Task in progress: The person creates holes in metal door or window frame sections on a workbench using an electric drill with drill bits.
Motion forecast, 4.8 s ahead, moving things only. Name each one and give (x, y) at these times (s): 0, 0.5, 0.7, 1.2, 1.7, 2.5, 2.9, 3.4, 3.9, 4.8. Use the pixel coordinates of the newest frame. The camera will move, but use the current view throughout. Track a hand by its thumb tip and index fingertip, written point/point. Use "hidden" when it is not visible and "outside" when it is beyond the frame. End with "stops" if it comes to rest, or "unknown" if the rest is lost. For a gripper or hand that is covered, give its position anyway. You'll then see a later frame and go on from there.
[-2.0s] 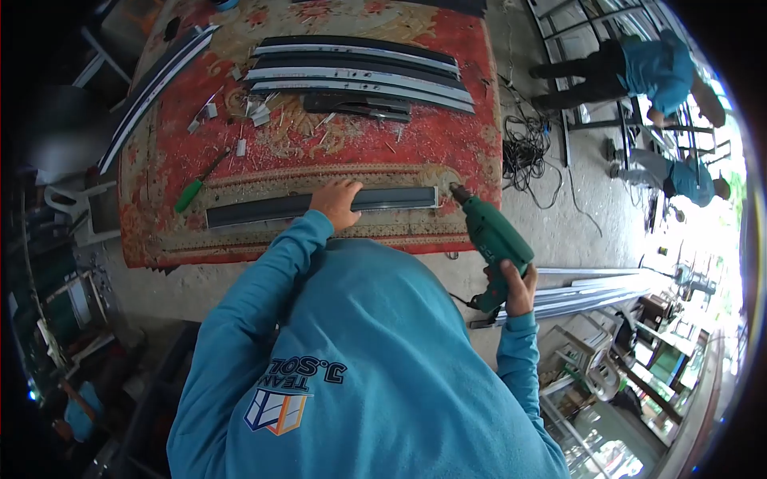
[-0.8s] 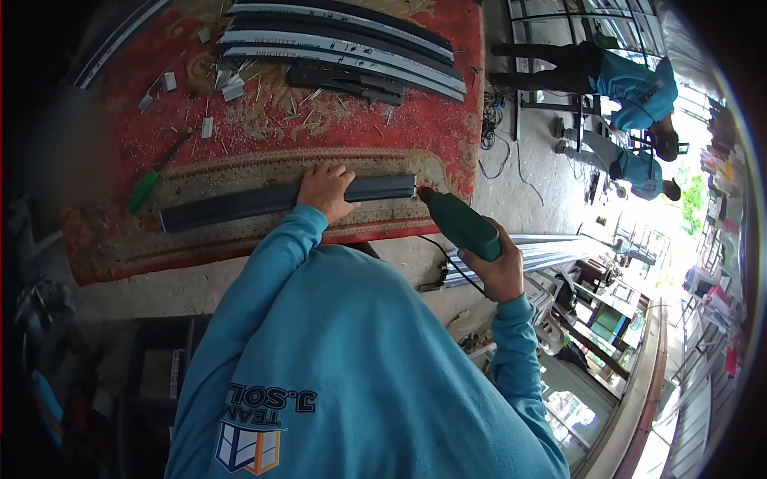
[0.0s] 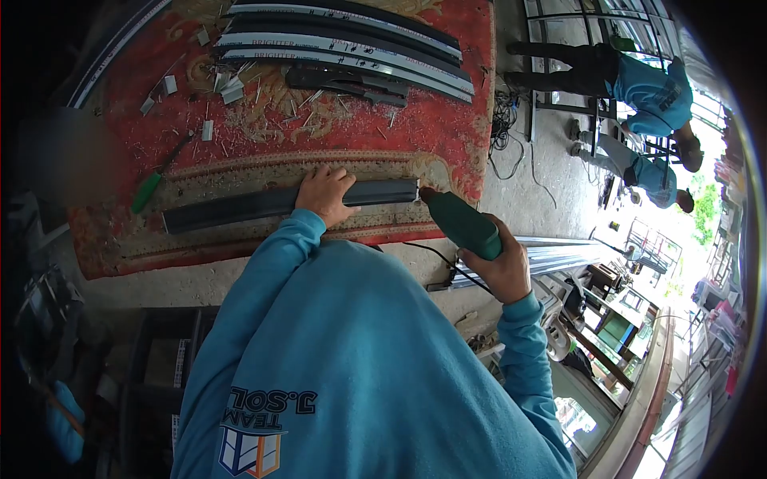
green electric drill: (463, 224) (454, 208) (450, 207) (450, 211) (461, 205) (456, 203) (463, 213) (461, 214) (460, 213) (448, 216)
right hand: (466, 253)/(486, 215) (461, 236)/(475, 192) (459, 237)/(470, 192) (471, 248)/(471, 196) (483, 238)/(475, 187) (465, 229)/(474, 190) (470, 241)/(481, 202) (468, 244)/(478, 204) (466, 240)/(478, 201) (462, 245)/(466, 201)

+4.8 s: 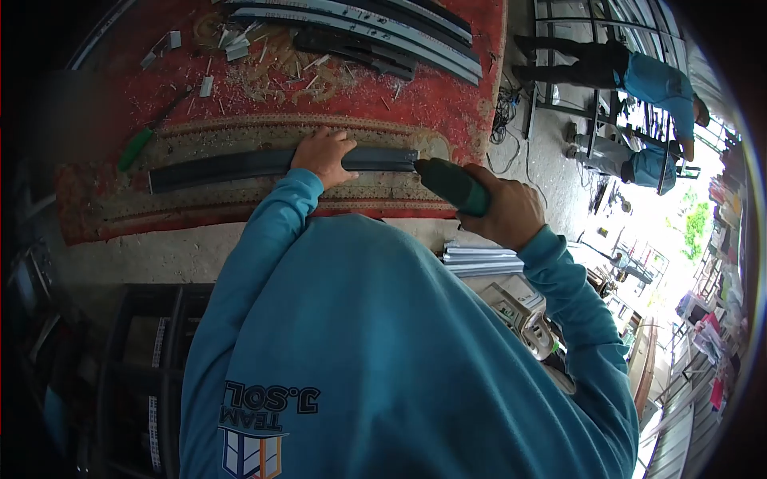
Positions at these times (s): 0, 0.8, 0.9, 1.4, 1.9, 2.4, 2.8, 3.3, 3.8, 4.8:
green electric drill: (453, 186) (516, 203) (521, 209) (523, 212) (340, 186) (276, 194) (275, 193) (269, 196) (268, 198) (257, 178)
dark gray metal frame section: (285, 160) (298, 161) (299, 160) (360, 162) (339, 157) (308, 155) (305, 156) stops
left hand: (351, 172)/(349, 140) (338, 176)/(338, 131) (298, 176)/(294, 128) (363, 182)/(355, 145) (355, 168)/(350, 150) (355, 163)/(352, 147) (355, 163)/(350, 148) (353, 162)/(349, 147) (351, 167)/(347, 148) (365, 176)/(360, 145)
right hand: (466, 216)/(472, 172) (518, 232)/(531, 201) (522, 236)/(534, 207) (524, 247)/(534, 218) (358, 230)/(374, 161) (293, 235)/(296, 166) (290, 234)/(295, 164) (285, 238)/(287, 167) (283, 238)/(284, 170) (274, 209)/(267, 146)

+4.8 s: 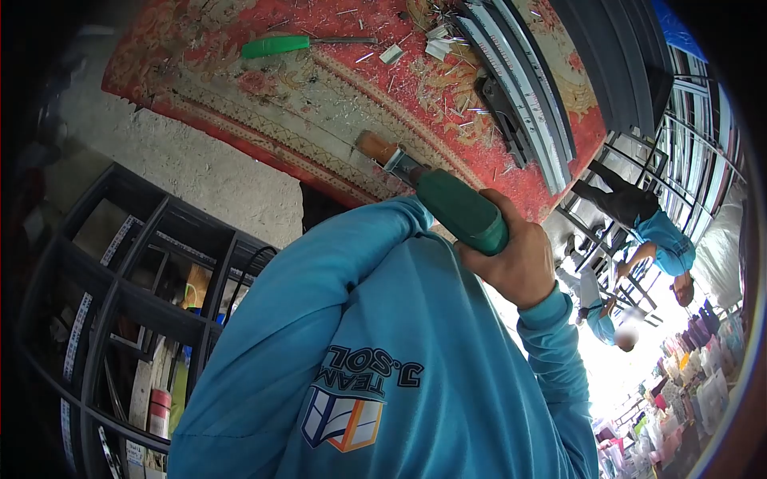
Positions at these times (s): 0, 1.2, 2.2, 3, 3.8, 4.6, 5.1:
green electric drill: (460, 211) (455, 219) (461, 217) (468, 207) (469, 196) (622, 306) (578, 245)
dark gray metal frame section: (407, 168) (405, 160) (407, 164) (406, 165) (392, 157) (455, 177) outside
left hand: (450, 219)/(461, 193) (454, 222)/(465, 196) (458, 224)/(464, 196) (463, 231)/(465, 203) (459, 238)/(464, 211) (390, 181)/(398, 132) outside
right hand: (466, 248)/(483, 194) (455, 255)/(478, 200) (461, 255)/(486, 203) (470, 241)/(493, 193) (473, 229)/(494, 184) (619, 347)/(610, 320) (585, 265)/(578, 255)

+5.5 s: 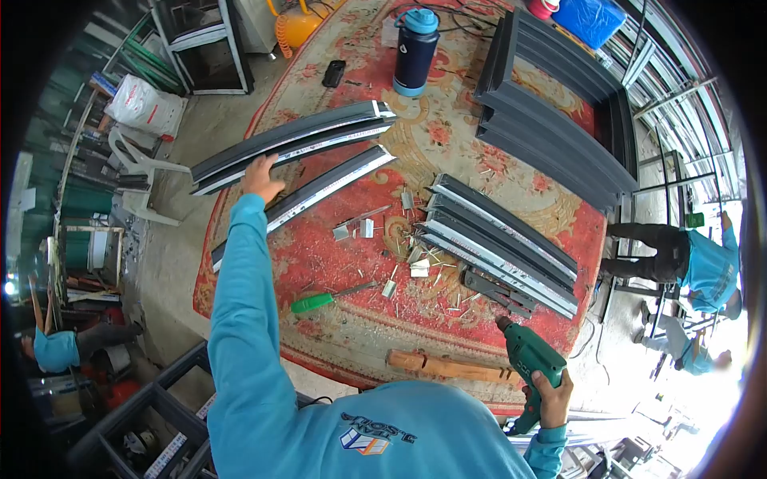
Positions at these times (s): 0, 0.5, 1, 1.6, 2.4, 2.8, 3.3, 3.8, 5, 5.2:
green electric drill: (533, 356) (528, 351) (541, 402) (554, 442) (552, 417) (552, 415) (551, 414) (554, 403) (546, 411) (547, 418)
dark gray metal frame section: (291, 148) (307, 161) (444, 280) (432, 359) stops
left hand: (284, 187)/(279, 159) (315, 153)/(307, 155) (419, 306)/(421, 276) (456, 372)/(450, 356) (447, 375)/(458, 357) stops
right hand: (538, 372)/(545, 363) (530, 369)/(538, 360) (543, 416)/(547, 407) (553, 454)/(557, 447) (549, 432)/(561, 416) (550, 429)/(561, 413) (549, 428)/(560, 412) (553, 419)/(561, 407) (545, 424)/(555, 411) (544, 433)/(555, 419)

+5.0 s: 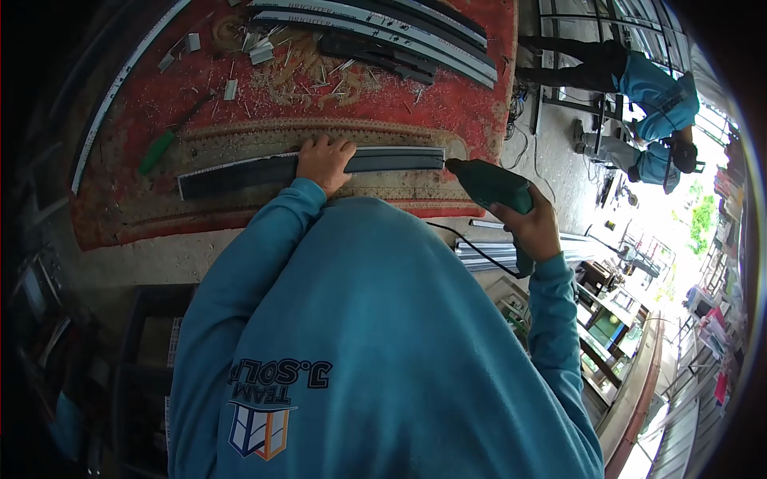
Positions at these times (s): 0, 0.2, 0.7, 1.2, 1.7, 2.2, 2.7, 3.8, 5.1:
green electric drill: (493, 187) (498, 197) (491, 199) (491, 196) (495, 192) (492, 190) (465, 195) (519, 248) (299, 222)
dark gray metal frame section: (312, 164) (313, 161) (313, 162) (313, 162) (312, 162) (317, 164) (314, 163) (383, 153) (356, 153)
left hand: (346, 176)/(350, 147) (346, 173)/(348, 147) (346, 174)/(349, 146) (346, 175)/(349, 147) (346, 174)/(349, 147) (346, 174)/(351, 146) (347, 173)/(350, 148) (422, 179)/(433, 136) (378, 175)/(383, 145)
right hand: (498, 205)/(507, 188) (501, 219)/(510, 200) (493, 221)/(507, 197) (493, 217)/(505, 198) (497, 211)/(505, 198) (494, 212)/(508, 185) (468, 230)/(482, 185) (515, 269)/(521, 258) (321, 258)/(311, 191)

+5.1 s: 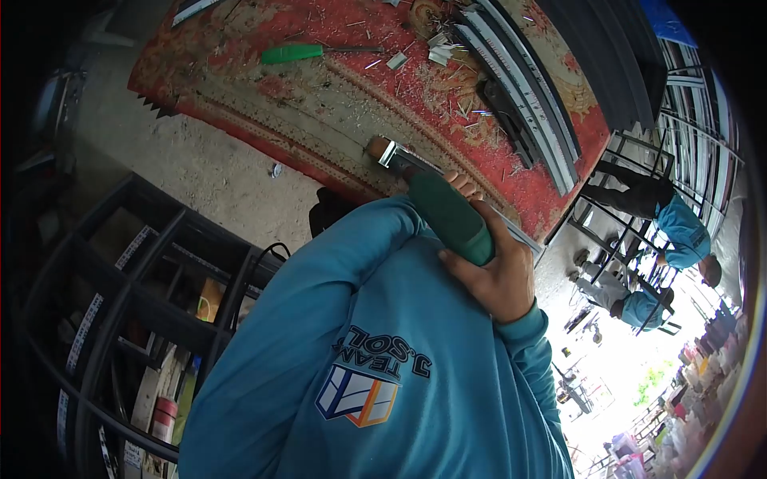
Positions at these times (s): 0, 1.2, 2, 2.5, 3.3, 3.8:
green electric drill: (449, 216) (442, 217) (436, 211) (437, 192) (433, 209) (432, 208)
dark gray metal frame section: (453, 186) (451, 187) (451, 187) (409, 160) (420, 165) (417, 164)
right hand: (450, 256)/(477, 199) (443, 257)/(470, 204) (436, 252)/(461, 198) (444, 227)/(457, 173) (440, 248)/(457, 190) (439, 248)/(457, 191)

